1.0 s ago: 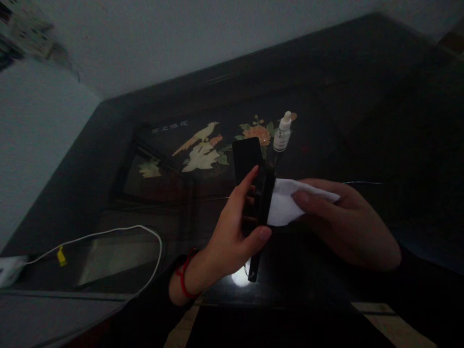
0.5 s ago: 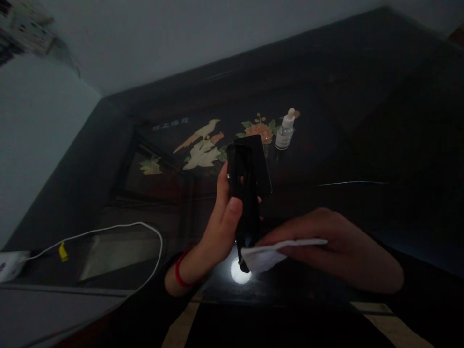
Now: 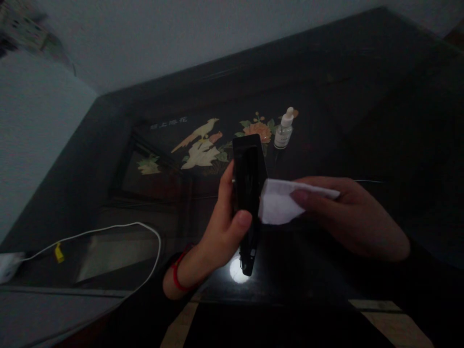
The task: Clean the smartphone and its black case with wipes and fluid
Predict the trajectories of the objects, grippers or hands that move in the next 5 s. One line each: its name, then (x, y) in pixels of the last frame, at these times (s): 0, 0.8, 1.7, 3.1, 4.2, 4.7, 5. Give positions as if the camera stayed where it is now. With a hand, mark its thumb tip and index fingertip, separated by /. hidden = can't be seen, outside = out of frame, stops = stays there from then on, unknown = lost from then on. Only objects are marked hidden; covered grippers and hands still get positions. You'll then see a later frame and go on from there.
black phone case: (250, 205) (290, 216) (256, 193) (268, 238) (270, 234) (259, 224) (260, 225)
white wipe: (284, 200) (337, 192) (322, 186) (266, 200) (267, 207) (295, 190) (292, 189)
left hand: (243, 214)/(235, 162) (268, 243)/(255, 190) (262, 245)/(221, 166) (249, 198)/(303, 241) (259, 205)/(269, 183) (234, 194)/(277, 205) (234, 194)/(281, 208)
right hand: (285, 196)/(276, 198) (332, 193)/(321, 188) (328, 196)/(303, 198) (291, 219)/(265, 202) (284, 216)/(261, 206) (315, 195)/(288, 187) (306, 197)/(284, 186)

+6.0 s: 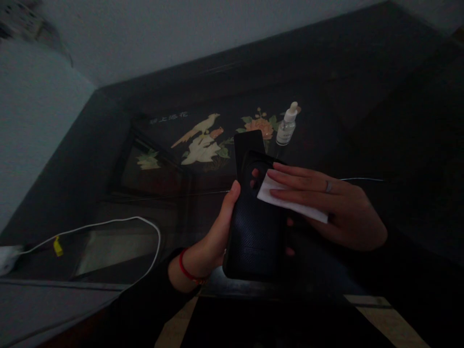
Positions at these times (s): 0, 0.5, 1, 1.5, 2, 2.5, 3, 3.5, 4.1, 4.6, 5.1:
black phone case: (257, 218) (260, 222) (264, 227) (263, 222) (264, 220) (267, 230) (265, 222) stops
white wipe: (281, 196) (285, 204) (289, 196) (289, 200) (300, 207) (288, 222) (299, 211) (297, 203) (288, 216) (287, 217) (281, 218)
left hand: (233, 182)/(283, 198) (234, 183)/(286, 198) (243, 191)/(293, 208) (246, 191)/(284, 195) (249, 198)/(260, 173) (248, 192)/(263, 179) (244, 189)/(283, 193) unknown
right hand: (292, 206)/(268, 194) (297, 212)/(271, 205) (298, 210)/(278, 194) (294, 215)/(279, 200) (305, 207)/(278, 199) (301, 227)/(277, 224) (301, 218)/(280, 209) (301, 210)/(283, 203) (299, 219)/(279, 214) (299, 223)/(278, 216) (287, 224)/(271, 218)

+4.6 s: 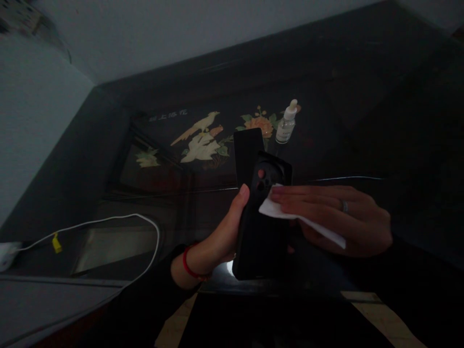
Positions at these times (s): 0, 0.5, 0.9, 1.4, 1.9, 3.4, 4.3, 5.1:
white wipe: (286, 213) (280, 214) (271, 210) (275, 197) (277, 198) (272, 210) (274, 206) (279, 201)
left hand: (243, 185)/(287, 196) (244, 185)/(286, 194) (244, 187)/(280, 189) (248, 189)/(292, 213) (244, 188)/(287, 202) (240, 188)/(281, 194) (238, 183)/(280, 187) (252, 187)/(260, 167)
right hand: (298, 218)/(277, 211) (286, 220)/(271, 214) (286, 223)/(265, 211) (284, 212)/(268, 199) (287, 211)/(271, 199) (286, 224)/(266, 207) (287, 215)/(269, 203) (286, 208)/(268, 200)

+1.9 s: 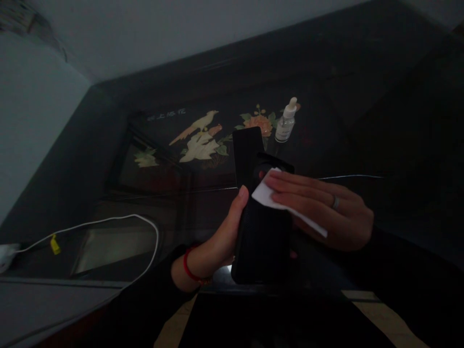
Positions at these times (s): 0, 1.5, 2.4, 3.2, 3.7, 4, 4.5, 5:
black phone case: (265, 221) (266, 224) (260, 218) (260, 216) (253, 195) (260, 201) (254, 210) (270, 219)
white wipe: (276, 198) (271, 211) (273, 207) (278, 202) (307, 158) (302, 172) (292, 187) (289, 178)
left hand: (242, 188)/(286, 203) (238, 188)/(280, 194) (237, 183)/(279, 187) (250, 188)/(259, 167) (226, 175)/(262, 174) (238, 179)/(241, 162) (247, 186)/(274, 195) (265, 198)/(269, 175)
right hand: (286, 211)/(270, 199) (286, 226)/(264, 208) (286, 216)/(268, 204) (286, 209)/(267, 201) (315, 147)/(310, 148) (297, 176)/(289, 168) (296, 191)/(277, 180) (296, 199)/(276, 182)

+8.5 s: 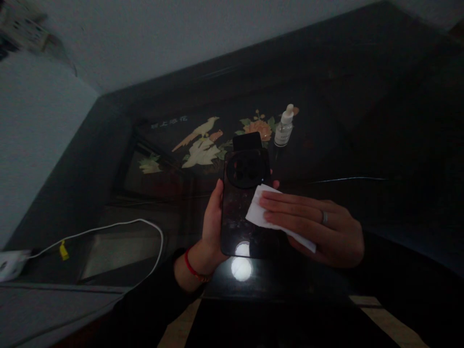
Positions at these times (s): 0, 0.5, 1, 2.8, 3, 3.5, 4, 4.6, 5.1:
black phone case: (248, 203) (268, 220) (270, 211) (265, 209) (262, 207) (258, 209) (258, 210) (253, 205) (248, 203)
white wipe: (268, 213) (261, 211) (254, 230) (240, 244) (244, 232) (254, 212) (257, 216) (251, 259) (263, 224)
left hand: (224, 179)/(264, 175) (241, 188)/(268, 191) (241, 189)/(279, 193) (242, 186)/(280, 190) (239, 188)/(274, 190) (235, 184)/(267, 180) (238, 182)/(268, 180) (234, 180)/(261, 176) (231, 176)/(267, 175)
right hand: (287, 229)/(265, 218) (278, 230)/(258, 220) (276, 245)/(255, 235) (260, 268)/(240, 254) (266, 255)/(244, 241) (272, 241)/(250, 227) (273, 246)/(253, 235) (272, 268)/(255, 258) (282, 248)/(260, 236)

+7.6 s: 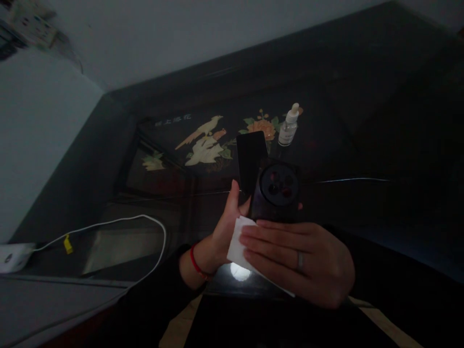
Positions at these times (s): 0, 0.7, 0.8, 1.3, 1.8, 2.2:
black phone case: (273, 215) (269, 211) (269, 209) (261, 209) (259, 208) (250, 201)
white wipe: (246, 246) (242, 251) (247, 240) (260, 209) (249, 245) (261, 233)
left hand: (239, 187)/(280, 201) (237, 180)/(285, 188) (239, 180)/(284, 186) (242, 180)/(281, 185) (241, 179)/(280, 183) (233, 173)/(263, 171)
right hand: (269, 260)/(250, 247) (274, 263)/(251, 250) (274, 252)/(252, 241) (275, 244)/(254, 231) (278, 255)/(257, 245) (287, 240)/(267, 230)

